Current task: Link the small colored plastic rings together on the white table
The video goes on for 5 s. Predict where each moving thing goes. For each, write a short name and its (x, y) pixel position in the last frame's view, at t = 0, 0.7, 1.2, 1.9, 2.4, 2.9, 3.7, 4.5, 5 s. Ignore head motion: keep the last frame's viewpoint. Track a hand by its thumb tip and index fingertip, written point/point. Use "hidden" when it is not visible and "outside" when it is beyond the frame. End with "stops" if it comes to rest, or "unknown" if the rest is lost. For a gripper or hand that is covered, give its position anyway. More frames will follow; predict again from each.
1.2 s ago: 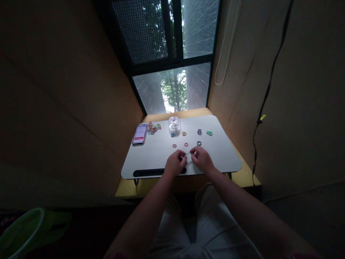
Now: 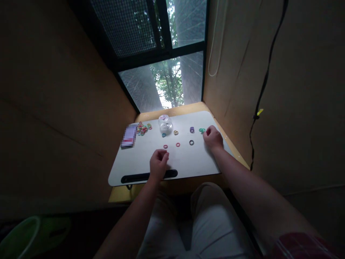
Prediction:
small pink ring: hidden hidden (143, 132) (141, 149) (171, 154) (174, 158) stops
left hand: (167, 154)/(165, 153) (151, 137)/(146, 130) (147, 136)/(144, 131) (142, 148)/(143, 148) (172, 153)/(170, 153) (175, 158)/(173, 159) (173, 157)/(172, 158) (164, 150)/(165, 146) (163, 147)/(163, 149)
right hand: (206, 133)/(206, 134) (205, 132)/(207, 135) (205, 132)/(207, 135) (205, 134)/(208, 137) (171, 157)/(169, 156) (174, 157)/(176, 159) stops

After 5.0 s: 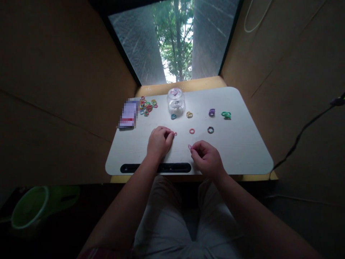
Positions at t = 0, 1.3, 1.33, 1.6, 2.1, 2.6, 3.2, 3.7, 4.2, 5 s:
left hand: (174, 133)/(174, 134) (187, 150)/(184, 151) (187, 150)/(184, 151) (187, 152)/(185, 153) stops

